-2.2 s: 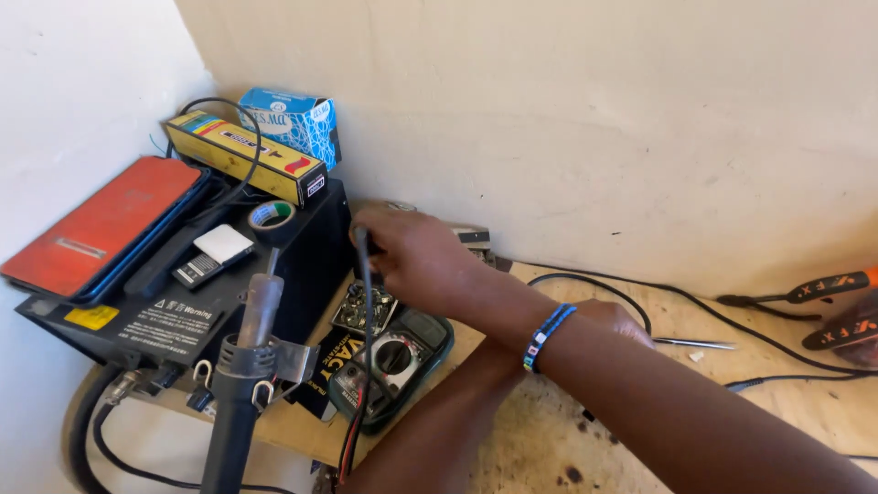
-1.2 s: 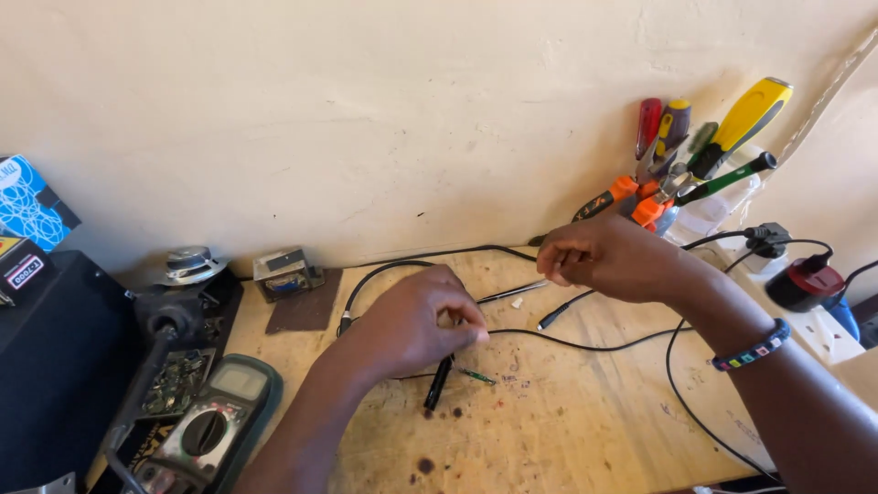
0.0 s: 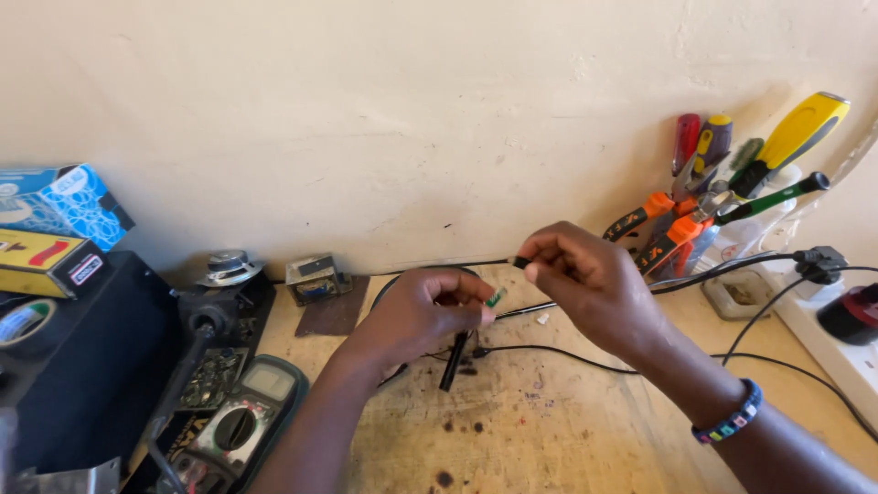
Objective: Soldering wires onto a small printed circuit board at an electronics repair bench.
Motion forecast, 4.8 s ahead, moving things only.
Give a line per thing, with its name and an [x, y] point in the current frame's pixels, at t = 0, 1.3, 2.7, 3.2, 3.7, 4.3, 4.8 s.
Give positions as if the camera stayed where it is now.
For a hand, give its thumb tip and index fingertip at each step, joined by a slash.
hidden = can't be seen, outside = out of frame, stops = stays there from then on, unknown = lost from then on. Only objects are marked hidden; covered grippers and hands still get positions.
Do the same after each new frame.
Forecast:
black charging cable with plug: [523, 262] [512, 289] [507, 300] [506, 304] [508, 304] [505, 298] [511, 306]
left hand: [484, 323]/[495, 305] [492, 310]/[493, 273] [491, 307]/[492, 283] [490, 310]/[493, 285] [495, 310]/[494, 283] [492, 307]/[494, 279] [480, 300]/[490, 281]
right hand: [526, 280]/[518, 266] [517, 287]/[509, 279] [512, 292]/[497, 285] [508, 295]/[494, 291] [511, 294]/[497, 292] [509, 293]/[497, 287] [526, 320]/[509, 314]

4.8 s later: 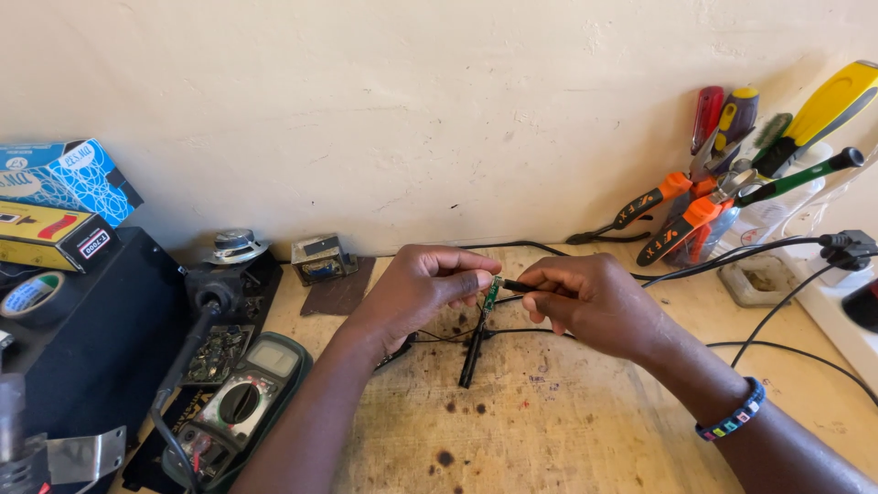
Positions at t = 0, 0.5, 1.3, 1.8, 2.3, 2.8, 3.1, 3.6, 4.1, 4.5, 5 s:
small green circuit board with wired black earphone assembly: [491, 295] [494, 311] [496, 313] [491, 318] [491, 319] [491, 320] [491, 320] [492, 319] [464, 334] [467, 324] [478, 300]
black charging cable with plug: [519, 287] [519, 300] [525, 318] [522, 326] [521, 327] [522, 328] [522, 328] [522, 327] [490, 345] [495, 333] [504, 311]
left hand: [487, 280]/[498, 261] [480, 313]/[492, 297] [475, 278]/[479, 255] [478, 275]/[482, 260] [479, 277]/[483, 262] [479, 277]/[485, 261] [479, 278]/[485, 262] [478, 276]/[484, 261] [471, 260]/[476, 249] [469, 261]/[476, 252] [459, 256]/[475, 252]
right hand: [534, 302]/[517, 295] [535, 310]/[514, 306] [531, 326]/[518, 311] [529, 333]/[515, 318] [529, 335]/[515, 321] [529, 335]/[515, 324] [528, 336]/[516, 325] [526, 334]/[514, 323] [498, 331]/[486, 337] [501, 325]/[489, 326] [511, 304]/[498, 305]

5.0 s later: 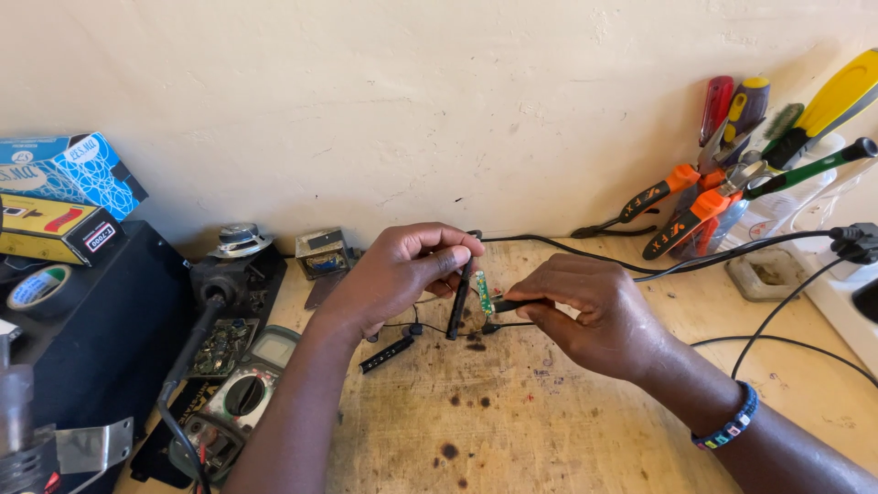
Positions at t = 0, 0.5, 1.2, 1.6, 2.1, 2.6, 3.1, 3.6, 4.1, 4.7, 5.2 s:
small green circuit board with wired black earphone assembly: [483, 294] [487, 284] [494, 274] [496, 267] [497, 266] [496, 266] [496, 268] [495, 270] [495, 269] [496, 270] [504, 279]
black charging cable with plug: [509, 305] [512, 299] [523, 267] [523, 262] [525, 260] [523, 260] [523, 262] [522, 264] [522, 263] [523, 263] [528, 270]
left hand: [464, 250]/[479, 246] [471, 269]/[484, 245] [478, 284]/[486, 257] [477, 286]/[485, 261] [478, 289]/[486, 265] [477, 290]/[485, 264] [479, 279]/[493, 263] [477, 282]/[490, 263] [477, 281]/[490, 263] [481, 274]/[493, 260] [484, 281]/[492, 262]
right hand: [516, 298]/[503, 299] [519, 293]/[504, 289] [536, 272]/[516, 261] [534, 268]/[518, 257] [536, 267]/[519, 256] [536, 267]/[521, 258] [535, 267]/[517, 260] [535, 267]/[514, 265] [535, 268]/[516, 265] [537, 271]/[516, 267] [547, 275]/[523, 275]

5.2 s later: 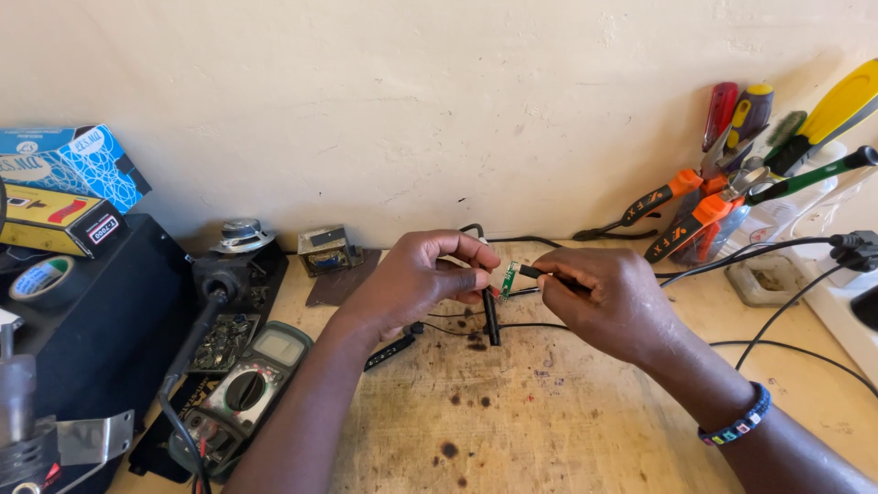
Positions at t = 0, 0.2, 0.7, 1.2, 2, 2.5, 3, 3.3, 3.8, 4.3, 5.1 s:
small green circuit board with wired black earphone assembly: [508, 280] [507, 276] [506, 274] [504, 282] [500, 333] [501, 333] [502, 321] [503, 320] [505, 314] [503, 314] [498, 310]
black charging cable with plug: [532, 272] [532, 268] [530, 267] [528, 274] [528, 341] [527, 343] [528, 310] [528, 310] [524, 300] [522, 295] [517, 293]
left hand: [488, 281]/[496, 262] [487, 277]/[494, 259] [484, 274]/[499, 262] [487, 280]/[500, 274] [491, 306]/[496, 285] [490, 305]/[495, 284] [490, 281]/[499, 275] [497, 285]/[506, 278] [504, 306]/[514, 300] [501, 300]/[512, 298] [500, 296]/[503, 291]
right hand: [551, 277]/[527, 276] [550, 274]/[527, 270] [548, 271]/[526, 268] [546, 276]/[523, 269] [539, 341]/[526, 336] [538, 342]/[529, 338] [542, 313]/[530, 315] [539, 310]/[527, 314] [537, 301]/[532, 313] [532, 289]/[528, 303] [523, 285]/[509, 293]

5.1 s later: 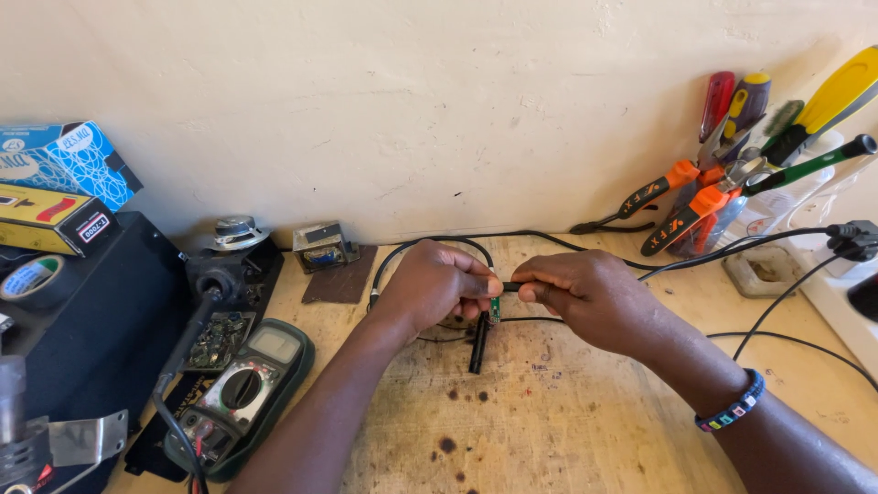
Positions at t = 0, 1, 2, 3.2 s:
left hand: [496, 291]/[499, 285] [488, 282]/[491, 291] [502, 283]/[512, 276] [487, 260]/[484, 284]
right hand: [519, 279]/[505, 287] [530, 293]/[523, 289] [507, 305]/[499, 272] [512, 300]/[504, 275]

